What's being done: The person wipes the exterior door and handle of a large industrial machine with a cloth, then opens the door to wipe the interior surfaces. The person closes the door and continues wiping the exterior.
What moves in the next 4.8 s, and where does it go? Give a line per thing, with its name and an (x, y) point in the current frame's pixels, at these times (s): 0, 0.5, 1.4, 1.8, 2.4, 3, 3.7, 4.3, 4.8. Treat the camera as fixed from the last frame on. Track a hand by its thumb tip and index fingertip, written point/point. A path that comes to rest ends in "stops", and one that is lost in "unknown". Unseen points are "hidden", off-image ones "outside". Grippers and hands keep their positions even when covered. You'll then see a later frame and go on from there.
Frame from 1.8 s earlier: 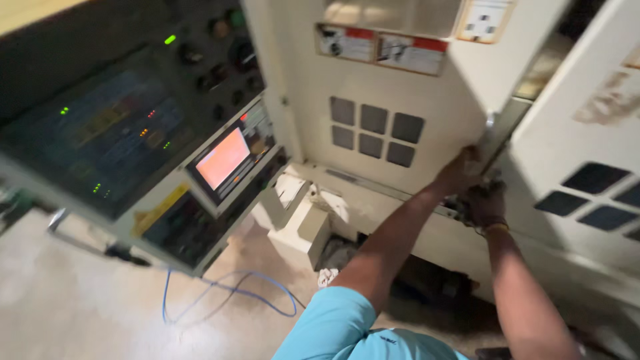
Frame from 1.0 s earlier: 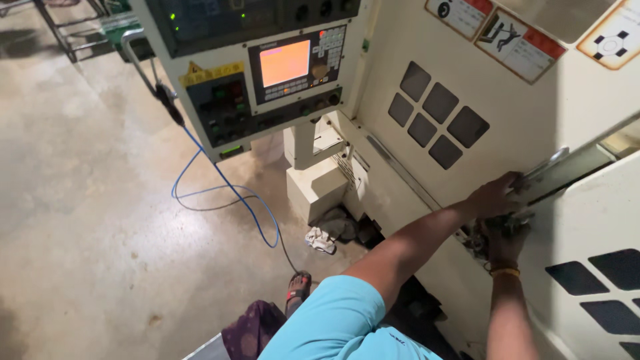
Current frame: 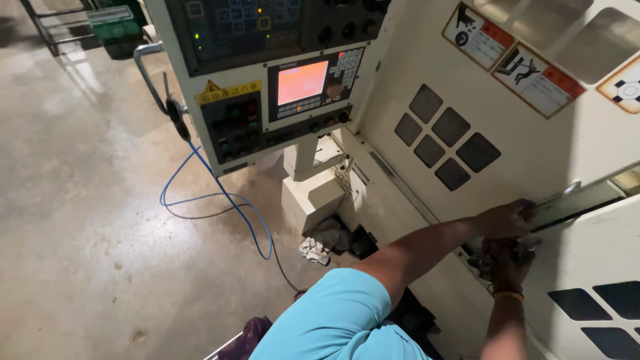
cream sliding machine door with sticker residue: (598, 262) (598, 256) (599, 254) (597, 255) (601, 264) (598, 257) (581, 269) (628, 248) outside
left hand: (534, 234)/(536, 203) (532, 239)/(535, 202) (531, 236)/(536, 204) (532, 233)/(543, 202) (529, 236)/(536, 209) (531, 242)/(536, 212) (537, 247)/(548, 216) (533, 235)/(538, 208) (534, 224)/(534, 207)

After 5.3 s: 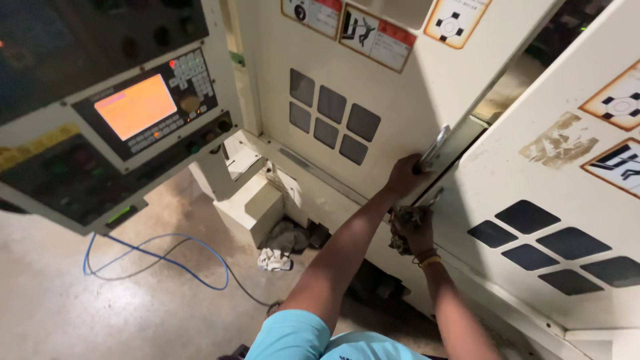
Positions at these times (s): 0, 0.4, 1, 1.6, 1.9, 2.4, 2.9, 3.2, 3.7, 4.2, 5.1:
cream sliding machine door with windows: (338, 68) (335, 63) (339, 62) (340, 64) (338, 69) (346, 69) (355, 70) (345, 73) (348, 74) stops
cream sliding machine door with sticker residue: (585, 195) (580, 185) (537, 183) (532, 182) (540, 179) (535, 176) (589, 199) (625, 193) (626, 192) (626, 193) (638, 205)
left hand: (431, 175)/(424, 165) (431, 166)/(422, 161) (432, 166)/(422, 166) (428, 182)/(421, 170) (426, 181)/(425, 161) (428, 181)/(430, 156) (428, 187)/(438, 160) (428, 189)/(432, 155) (426, 194)/(435, 159) (426, 197)/(433, 159) (434, 188)/(437, 161)
right hand: (396, 217)/(415, 208) (396, 220)/(411, 211) (392, 219)/(413, 208) (390, 210)/(412, 204) (391, 209)/(416, 202) (400, 199)/(419, 195) (407, 202)/(420, 200) (409, 205)/(428, 203) (409, 203)/(435, 197) (410, 202)/(433, 197) (409, 206)/(431, 201)

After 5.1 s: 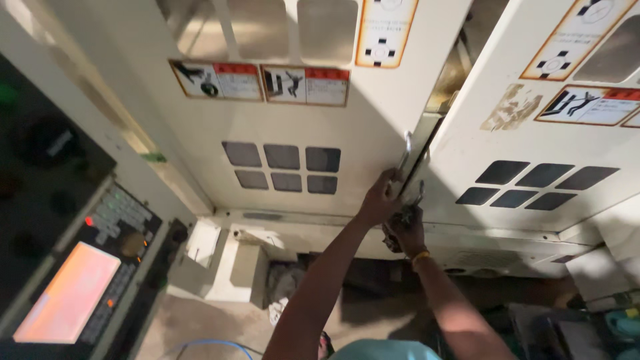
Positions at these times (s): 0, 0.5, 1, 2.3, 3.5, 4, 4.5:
cream sliding machine door with windows: (275, 124) (271, 127) (275, 124) (277, 122) (283, 121) (280, 123) (289, 108)
cream sliding machine door with sticker residue: (575, 146) (573, 150) (538, 145) (503, 149) (486, 153) (512, 148) (471, 158)
dirty dark cloth: (396, 230) (401, 239) (400, 242) (392, 249) (382, 245) (385, 248) (391, 237)
left hand: (405, 198)/(395, 170) (418, 208)/(385, 171) (424, 202)/(385, 168) (417, 205)/(390, 175) (408, 204)/(400, 183) (411, 204)/(403, 184) (422, 197)/(414, 172)
right hand: (387, 218)/(404, 205) (412, 210)/(404, 215) (388, 236)/(392, 230) (376, 234)/(383, 212) (375, 228)/(375, 207) (382, 212)/(377, 205) (384, 221)/(392, 226)

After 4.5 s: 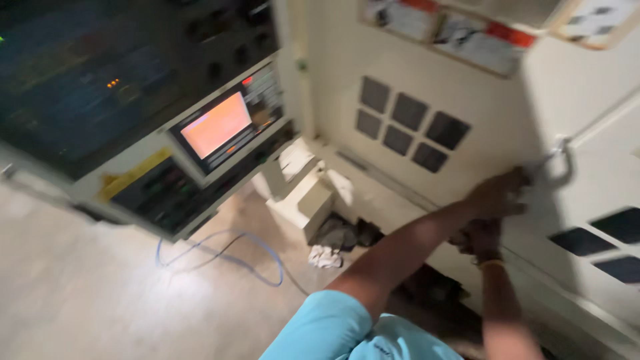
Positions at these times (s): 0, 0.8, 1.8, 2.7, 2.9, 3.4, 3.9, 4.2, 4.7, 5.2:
cream sliding machine door with windows: (422, 72) (430, 72) (427, 74) (436, 85) (423, 92) (422, 88) stops
cream sliding machine door with sticker residue: (610, 195) (542, 249) (576, 220) (614, 205) outside outside outside outside outside outside
dirty dark cloth: (465, 240) (464, 252) (465, 257) (472, 253) (468, 251) (473, 243) (475, 244) (475, 239) (474, 243) (467, 241)
small metal ring: hidden hidden hidden hidden hidden hidden hidden (518, 190) (515, 195) (506, 195)
left hand: (524, 211)/(528, 182) (528, 223)/(541, 184) (521, 222)/(523, 182) (534, 226)/(532, 188) (523, 222)/(519, 185) (524, 214)/(519, 176) (520, 208)/(518, 178) (531, 205)/(528, 181) (530, 210)/(531, 181) (515, 211)/(516, 176)
right hand: (465, 220)/(472, 230) (482, 218)/(483, 210) (498, 217)/(483, 208) (475, 232)/(486, 225) (478, 229)/(486, 222) (478, 225)/(493, 210) (478, 227)/(495, 211) (476, 228)/(495, 211) (474, 225)/(494, 211) (470, 226)/(491, 213)

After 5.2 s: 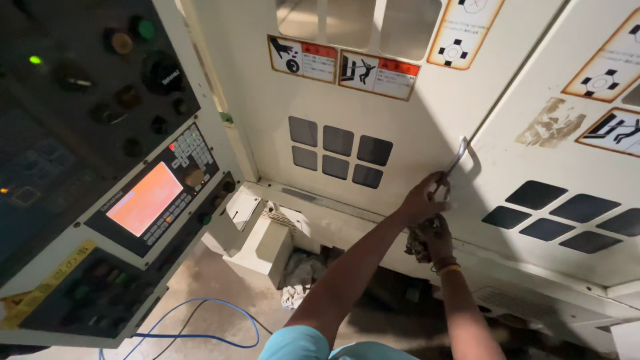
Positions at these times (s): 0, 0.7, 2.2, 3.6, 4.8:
cream sliding machine door with windows: (338, 106) (345, 108) (339, 111) (352, 112) (338, 114)
cream sliding machine door with sticker residue: (598, 175) (572, 166) (573, 169) (542, 165) outside
small metal ring: (439, 192) (444, 193) (443, 198) (440, 196) (443, 204)
left hand: (450, 206)/(443, 173) (451, 212)/(451, 172) (452, 209)/(445, 177) (441, 213)/(450, 174) (459, 213)/(452, 193)
right hand: (418, 226)/(433, 209) (424, 218)/(437, 206) (426, 226)/(434, 214) (421, 214)/(432, 204) (426, 235)/(440, 221)

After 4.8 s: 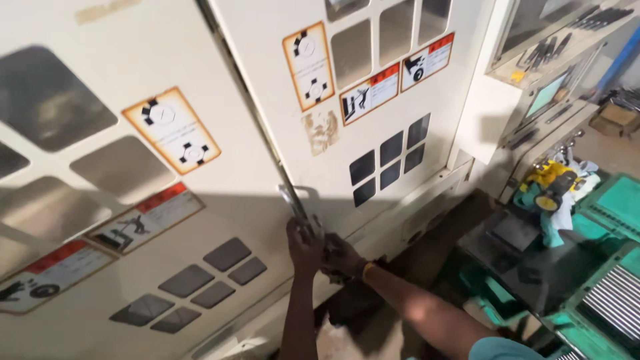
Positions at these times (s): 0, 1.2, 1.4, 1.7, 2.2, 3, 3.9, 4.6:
cream sliding machine door with windows: (148, 262) (162, 267) (157, 267) (152, 266) (154, 262) (151, 259) (157, 257) (160, 247)
cream sliding machine door with sticker residue: (395, 113) (389, 118) (386, 117) (384, 119) (386, 115) (386, 109) (386, 110) (362, 124)
dirty dark cloth: (332, 265) (336, 260) (337, 261) (334, 261) (332, 258) (334, 253) stops
small metal ring: (306, 233) (312, 237) (307, 235) (304, 233) (304, 229) (301, 226) (306, 222) (304, 218)
left hand: (321, 228)/(303, 219) (326, 231)/(304, 221) (321, 227)/(300, 219) (318, 226)/(298, 218) (319, 224)/(300, 216) (318, 220)/(297, 211) (319, 220)/(300, 209) (319, 220)/(299, 205)
right hand: (322, 259)/(320, 237) (332, 261)/(325, 242) (328, 255)/(320, 238) (326, 262)/(319, 239) (326, 256)/(319, 236) (327, 255)/(318, 233) (326, 251)/(320, 230) (322, 244)/(318, 229)

